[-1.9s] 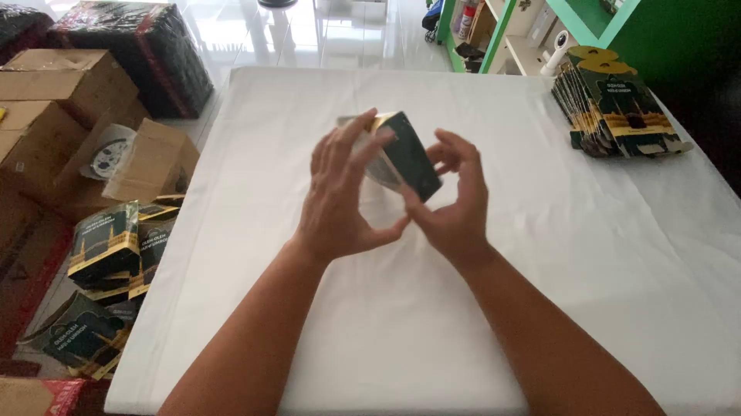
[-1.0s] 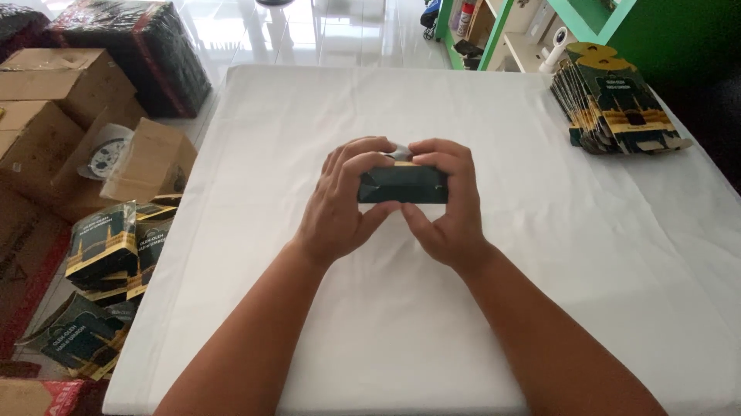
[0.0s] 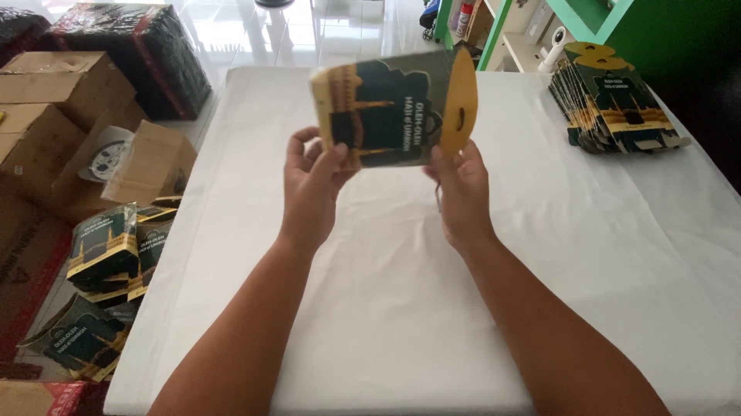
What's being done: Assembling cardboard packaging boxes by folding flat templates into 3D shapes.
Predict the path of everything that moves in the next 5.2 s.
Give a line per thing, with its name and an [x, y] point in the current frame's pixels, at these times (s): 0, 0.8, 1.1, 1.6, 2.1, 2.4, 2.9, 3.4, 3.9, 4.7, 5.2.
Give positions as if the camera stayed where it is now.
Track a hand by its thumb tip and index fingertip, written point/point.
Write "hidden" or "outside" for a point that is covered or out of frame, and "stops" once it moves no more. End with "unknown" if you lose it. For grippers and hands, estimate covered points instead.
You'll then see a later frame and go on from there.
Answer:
dark green and gold cardboard gift box: [394, 111] [381, 170] [392, 183] [392, 181] [390, 179] [392, 177] [387, 182] stops
left hand: [341, 147]/[323, 131] [409, 205]/[355, 118] [407, 219]/[378, 135] [393, 212]/[375, 137] [365, 162]/[365, 160] [385, 173]/[376, 168] [378, 169]/[367, 170] [371, 161]/[363, 167] [369, 163]/[361, 148] [371, 163]/[363, 163] [378, 164]/[376, 164]
right hand: [433, 144]/[442, 129] [434, 155]/[424, 135] [446, 183]/[425, 164] [426, 189]/[409, 188] [418, 170]/[411, 169] [403, 181]/[405, 154] [397, 188]/[399, 164] [400, 184]/[401, 154] [403, 184]/[405, 150] [402, 179]/[424, 156] [395, 181]/[411, 148]

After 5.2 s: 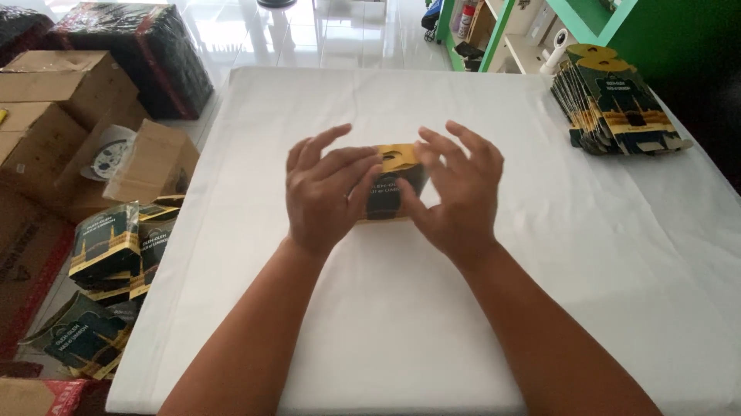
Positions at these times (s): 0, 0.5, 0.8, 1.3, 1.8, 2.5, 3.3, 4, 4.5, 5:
dark green and gold cardboard gift box: [388, 185] [393, 185] [387, 170] [309, 150] [116, 231] [135, 229] stops
dark green and gold cardboard gift box: [629, 107] [629, 107] [629, 107] [629, 107] [629, 107] [629, 107] [631, 100] [361, 166] [413, 137] [433, 132]
left hand: [381, 163]/[379, 163] [387, 165]/[381, 163] [395, 182]/[330, 107] [309, 192]/[261, 135] [61, 200]/[1, 187] [384, 197]/[375, 172] [385, 196]/[375, 179] [307, 143]/[348, 161] [379, 185]/[376, 152] [424, 209]/[377, 119]
right hand: [398, 180]/[413, 147] [419, 171]/[422, 149] [411, 178]/[450, 126] [389, 207]/[385, 184] [384, 217]/[382, 189] [409, 176]/[423, 165] [611, 119]/[625, 111] [401, 173]/[399, 179] [431, 165]/[433, 137] [419, 184]/[432, 136]

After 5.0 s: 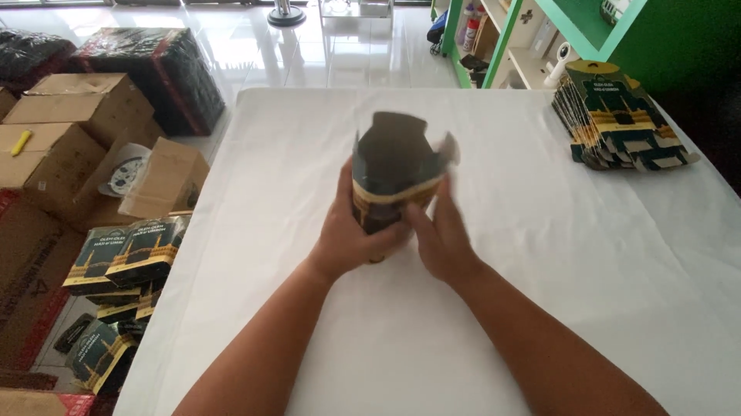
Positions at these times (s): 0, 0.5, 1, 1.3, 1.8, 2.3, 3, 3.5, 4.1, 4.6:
dark green and gold cardboard gift box: [397, 179] [390, 200] [387, 202] [380, 195] [384, 192] [377, 188] [408, 182] [381, 182] [382, 183] [401, 183]
left hand: [417, 231]/[371, 144] [391, 230]/[331, 164] [363, 203]/[369, 192] [362, 192]/[379, 181] [383, 219]/[372, 184] [381, 218]/[377, 198] [401, 218]/[387, 185] [392, 218]/[395, 203] [397, 214]/[385, 204] [378, 200]/[371, 180]
right hand: [413, 206]/[425, 158] [412, 209]/[408, 176] [419, 208]/[409, 190] [400, 231]/[389, 213] [397, 218]/[396, 199] [389, 218]/[383, 200] [433, 187]/[431, 168] [397, 224]/[402, 213] [406, 223]/[394, 209] [446, 217]/[476, 184]

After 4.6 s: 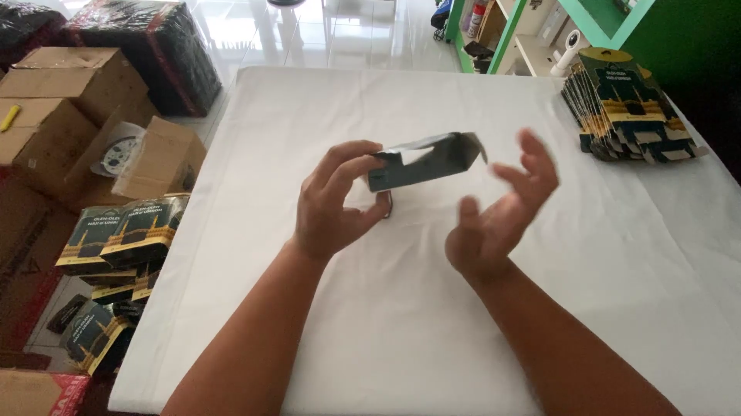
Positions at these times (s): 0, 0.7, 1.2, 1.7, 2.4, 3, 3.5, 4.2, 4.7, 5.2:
dark green and gold cardboard gift box: [421, 163] [423, 180] [421, 181] [417, 178] [403, 178] [394, 171] [402, 155] [412, 188] stops
left hand: [387, 184]/[382, 163] [392, 197]/[396, 175] [400, 203]/[379, 201] [401, 201]/[379, 196] [414, 199]/[410, 179] [398, 188]/[396, 182] [385, 172]/[370, 148] [423, 244]/[418, 182] [418, 237]/[409, 180] [420, 238]/[408, 180]
right hand: [460, 203]/[492, 168] [419, 187]/[428, 179] [419, 181]/[423, 184] [447, 182]/[420, 176] [418, 188]/[417, 166] [410, 199]/[411, 163] [427, 178]/[436, 150] [419, 201]/[442, 134] [412, 205]/[429, 137] [412, 201]/[432, 138]

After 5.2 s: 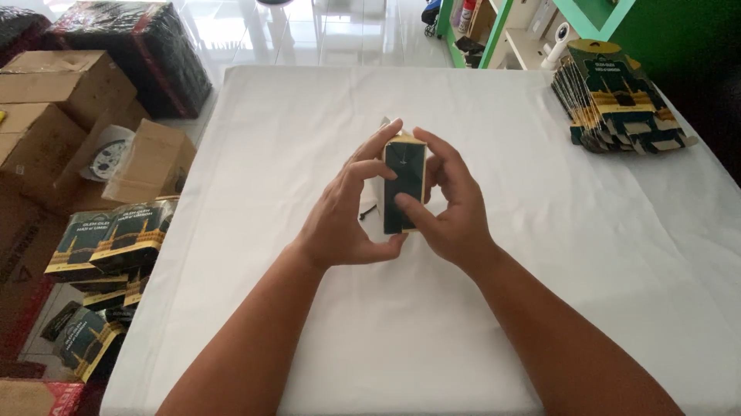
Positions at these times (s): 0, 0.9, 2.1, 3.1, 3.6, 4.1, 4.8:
dark green and gold cardboard gift box: [403, 184] [408, 187] [397, 183] [397, 123] [407, 180] [378, 160] [407, 182]
left hand: [412, 236]/[398, 177] [417, 239]/[401, 180] [416, 230]/[374, 144] [362, 155]/[322, 131] [411, 206]/[352, 113] [403, 191]/[338, 113] [414, 217]/[386, 144]
right hand: [404, 198]/[422, 134] [422, 176]/[422, 134] [406, 207]/[424, 141] [419, 168]/[457, 126] [421, 174]/[459, 133] [426, 173]/[446, 127] [450, 210]/[416, 204]

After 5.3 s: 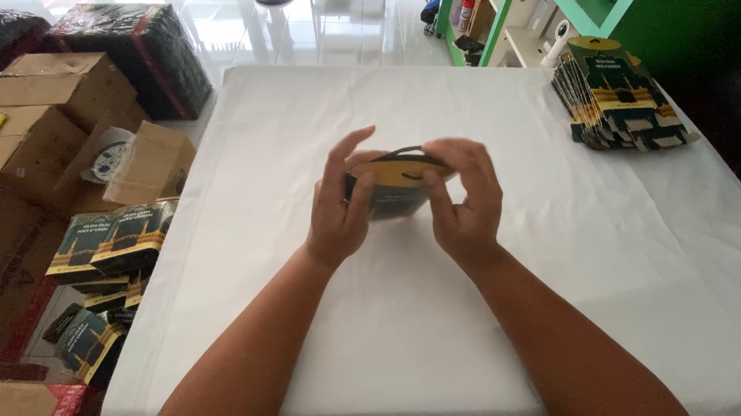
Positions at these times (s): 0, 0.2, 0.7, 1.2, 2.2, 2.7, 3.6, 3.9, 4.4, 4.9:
dark green and gold cardboard gift box: [397, 183] [393, 182] [394, 176] [391, 174] [394, 180] [393, 182] [404, 179] [402, 161] [159, 170] [106, 238]
left hand: [364, 179]/[364, 132] [351, 169]/[354, 129] [382, 173]/[376, 161] [379, 172]/[362, 156] [377, 170]/[370, 166] [376, 164]/[369, 165] [388, 168]/[392, 155] [383, 213]/[371, 166] [131, 188]/[119, 183] [103, 174]/[71, 171]
right hand: [432, 173]/[425, 150] [422, 171]/[419, 158] [409, 180]/[414, 151] [417, 172]/[426, 145] [416, 177]/[438, 154] [418, 173]/[425, 151] [418, 172]/[427, 146] [421, 172]/[435, 172] [388, 219]/[383, 200] [383, 223]/[384, 198]

